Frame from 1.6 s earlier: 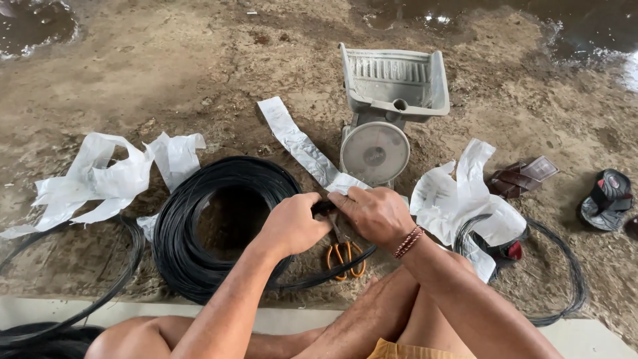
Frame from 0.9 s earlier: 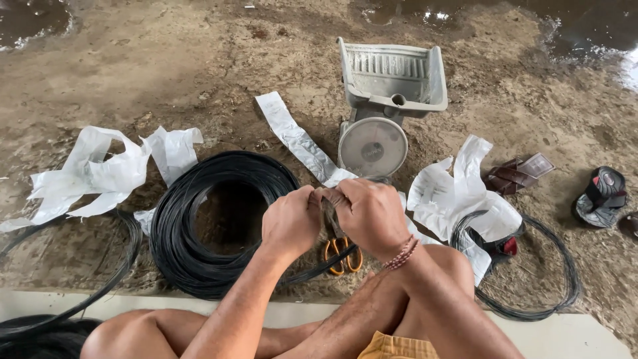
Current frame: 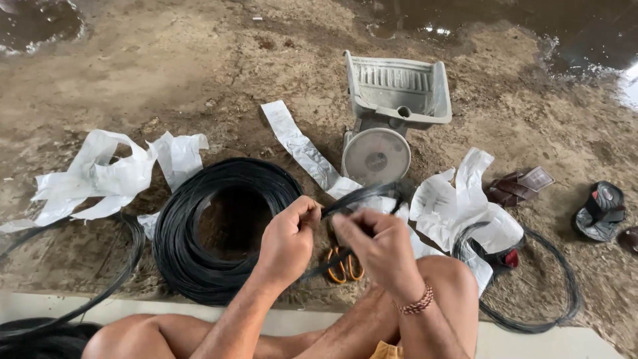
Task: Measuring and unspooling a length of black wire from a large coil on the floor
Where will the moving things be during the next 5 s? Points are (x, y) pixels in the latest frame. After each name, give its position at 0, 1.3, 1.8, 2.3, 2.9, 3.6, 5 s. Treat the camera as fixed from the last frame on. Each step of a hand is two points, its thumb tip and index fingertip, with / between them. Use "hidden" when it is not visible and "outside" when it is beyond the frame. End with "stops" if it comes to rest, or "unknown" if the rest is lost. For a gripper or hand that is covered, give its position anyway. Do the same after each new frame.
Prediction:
small tied coil of black wire: (339, 232) (340, 233) (332, 220) (326, 209) (329, 217) (260, 209) (170, 134)
left hand: (314, 210)/(324, 224) (306, 211)/(316, 216) (303, 208)/(312, 211) (313, 220)/(306, 216) (307, 230)/(302, 224) (171, 237)/(175, 242) (210, 236)/(209, 229)
right hand: (330, 223)/(335, 235) (319, 202)/(319, 212) (315, 205)/(313, 211) (313, 216)/(316, 220) (313, 228)/(316, 231) (315, 229)/(324, 241) (255, 249)/(255, 242)

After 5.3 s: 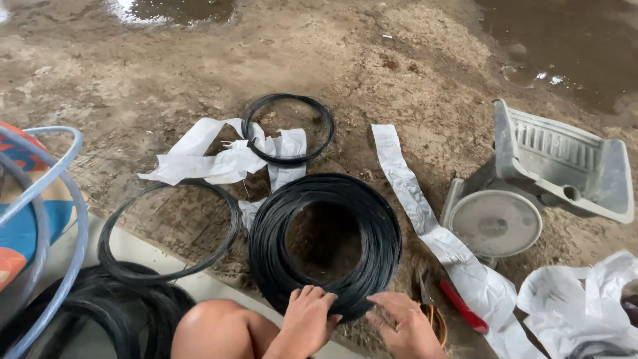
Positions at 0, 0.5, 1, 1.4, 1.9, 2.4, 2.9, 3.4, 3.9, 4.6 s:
loose bunch of black wire loops: hidden hidden (352, 280) (347, 246) (337, 239) (330, 235) (334, 236) (342, 235) (352, 234) (340, 230)
left hand: (337, 316)/(335, 297) (340, 314)/(336, 315) (366, 330)/(360, 299) (339, 302)/(343, 297) (330, 307)/(337, 303) (326, 305)/(334, 302) (327, 291)/(327, 272) (335, 293)/(341, 292) (322, 284)/(323, 287) (321, 280)/(316, 290)
right hand: (368, 313)/(367, 296) (379, 297)/(390, 285) (371, 301)/(374, 290) (385, 280)/(404, 271) (373, 264)/(391, 262) (380, 258)/(378, 265) (387, 263)/(386, 254) (349, 275)/(334, 270) (362, 267)/(373, 275) (366, 256)/(378, 261)

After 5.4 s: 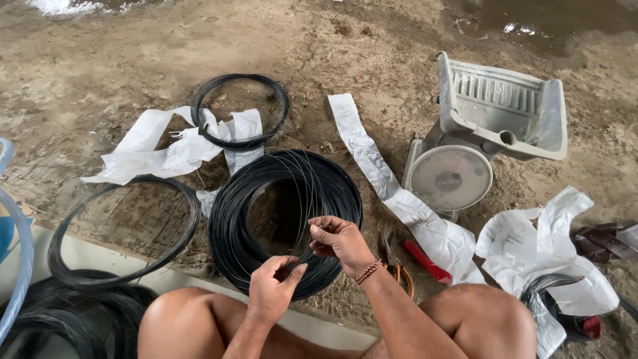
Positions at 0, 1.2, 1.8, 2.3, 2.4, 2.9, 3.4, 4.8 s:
loose bunch of black wire loops: (299, 206) (291, 203) (289, 198) (294, 200) (293, 200) (298, 204) (276, 203) (292, 202)
left hand: (303, 266)/(297, 261) (292, 264)/(298, 260) (281, 266)/(288, 268) (283, 261)/(288, 259) (283, 261)/(287, 262) (294, 269)/(293, 269) (269, 268)/(271, 270) (299, 267)/(294, 276)
right hand: (310, 229)/(310, 225) (329, 211)/(326, 223) (318, 231)/(331, 221) (319, 217)/(320, 228) (342, 205)/(351, 213) (332, 209)/(313, 215) (324, 233)/(343, 220) (302, 246)/(307, 248)

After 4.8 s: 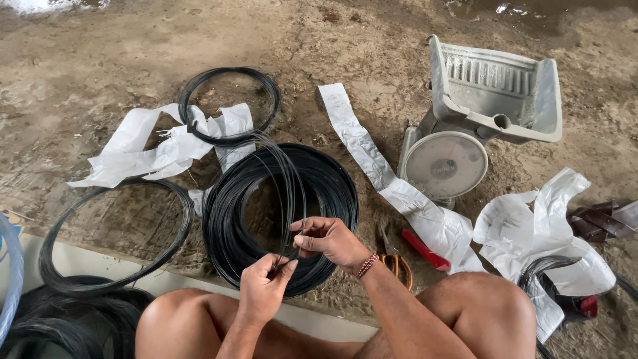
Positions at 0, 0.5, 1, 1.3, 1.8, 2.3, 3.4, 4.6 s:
right hand: (296, 242)/(301, 243) (298, 242)/(298, 240) (298, 244)/(299, 244) (299, 244)/(300, 242) (299, 243)/(301, 242) (298, 247)/(300, 246) (302, 231)/(303, 235) (302, 230)/(305, 235)

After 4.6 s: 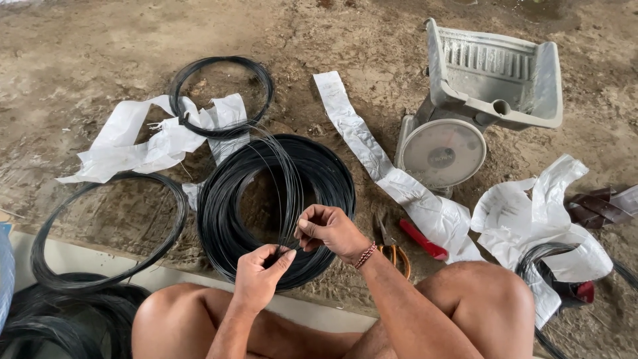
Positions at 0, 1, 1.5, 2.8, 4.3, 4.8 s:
left hand: (293, 253)/(294, 257) (277, 248)/(277, 256) (276, 248)/(281, 253) (257, 253)/(257, 266) (277, 266)/(281, 266) (282, 264)/(285, 263)
right hand: (298, 223)/(301, 228) (316, 206)/(328, 198) (306, 209)/(299, 205) (328, 203)/(330, 202) (326, 188)/(333, 193) (308, 164)/(309, 167)

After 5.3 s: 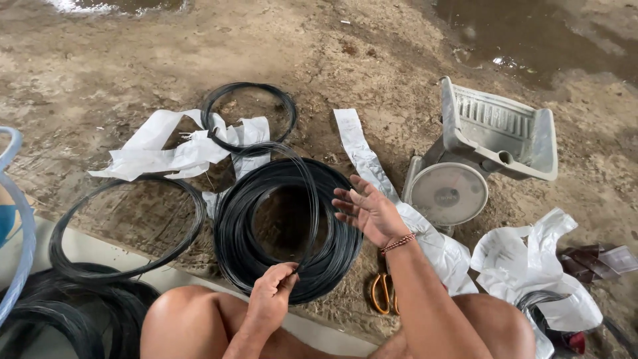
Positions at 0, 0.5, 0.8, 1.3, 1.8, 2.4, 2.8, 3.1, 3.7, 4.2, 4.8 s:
loose bunch of black wire loops: (300, 204) (308, 212) (306, 213) (300, 213) (291, 208) (301, 213) (297, 211) (306, 214) (312, 217) (315, 219) (305, 215)
left hand: (294, 276)/(300, 270) (306, 275)/(296, 287) (311, 283)/(295, 292) (303, 279)/(296, 281) (296, 274)/(289, 281) (304, 276)/(296, 284) (305, 280)/(293, 286) (305, 278)/(302, 273) (305, 273)/(300, 275) (321, 278)/(306, 280) (314, 276)/(305, 267)
right hand: (349, 194)/(351, 178) (335, 264)/(341, 280) (330, 271)/(333, 281) (341, 242)/(338, 258) (335, 247)/(335, 246) (328, 247)/(325, 231) (326, 252)/(335, 218) (322, 257)/(332, 217) (327, 250)/(337, 221) (338, 240)/(345, 222) (332, 244)/(328, 237)

